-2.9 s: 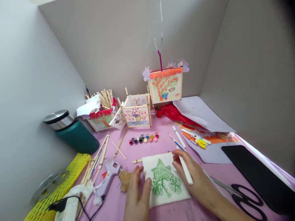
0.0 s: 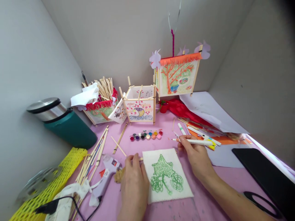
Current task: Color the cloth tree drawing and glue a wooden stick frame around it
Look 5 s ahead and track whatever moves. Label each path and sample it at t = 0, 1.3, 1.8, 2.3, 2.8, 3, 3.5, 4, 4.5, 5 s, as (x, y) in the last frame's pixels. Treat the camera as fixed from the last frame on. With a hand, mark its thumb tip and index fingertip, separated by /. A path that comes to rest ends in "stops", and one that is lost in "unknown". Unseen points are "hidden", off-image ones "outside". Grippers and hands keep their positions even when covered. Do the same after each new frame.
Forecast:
white marker with orange tip: (194, 142) (181, 144) (186, 141) (179, 142) (167, 148) stops
left hand: (140, 163)/(138, 154) (143, 166)/(143, 158) (135, 163)/(134, 154) (142, 164)/(144, 159) stops
right hand: (181, 136)/(180, 140) (168, 143)/(167, 147) (174, 138)/(173, 142) (168, 141)/(167, 145) (157, 148)/(158, 152) (158, 149)/(158, 152) (157, 152)/(158, 152) (159, 152)/(159, 155) (158, 152)/(159, 155) (159, 150)/(159, 152)

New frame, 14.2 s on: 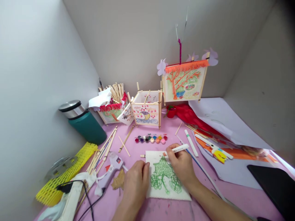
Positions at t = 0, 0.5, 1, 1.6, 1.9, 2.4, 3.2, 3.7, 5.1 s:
white marker with orange tip: (177, 150) (174, 151) (173, 151) (170, 153) (169, 154) (168, 155) (177, 150) stops
left hand: (146, 164)/(147, 172) (146, 167)/(146, 162) (145, 163)/(146, 157) (145, 164)/(146, 158) (146, 164)/(146, 158) (146, 164)/(147, 159) (146, 168)/(155, 162) (143, 167)/(153, 159) (145, 163)/(147, 156)
right hand: (167, 148)/(168, 154) (165, 151)/(166, 156) (164, 150)/(164, 155) (162, 154)/(162, 157) (161, 155)/(161, 158) (161, 155)/(161, 158) (168, 148)/(168, 152) (167, 148)/(167, 153) (167, 147)/(167, 150)

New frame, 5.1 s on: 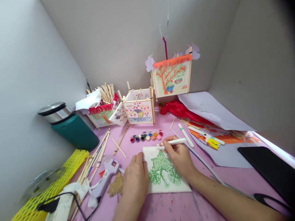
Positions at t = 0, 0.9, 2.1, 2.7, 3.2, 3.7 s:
white marker with orange tip: (172, 142) (176, 139) (176, 140) (180, 137) (176, 139) (175, 141)
white cloth with green tree drawing: (165, 169) (163, 169) (162, 167) (163, 167) (160, 163) (159, 166)
left hand: (143, 162)/(144, 155) (139, 159)/(140, 151) (141, 157)/(142, 162) (142, 160)/(139, 149) (142, 155)/(143, 150) (143, 152)/(145, 149)
right hand: (164, 141)/(163, 144) (168, 136)/(168, 142) (167, 138)/(167, 144) (172, 135)/(170, 134) (168, 136)/(165, 133) (166, 139)/(164, 136)

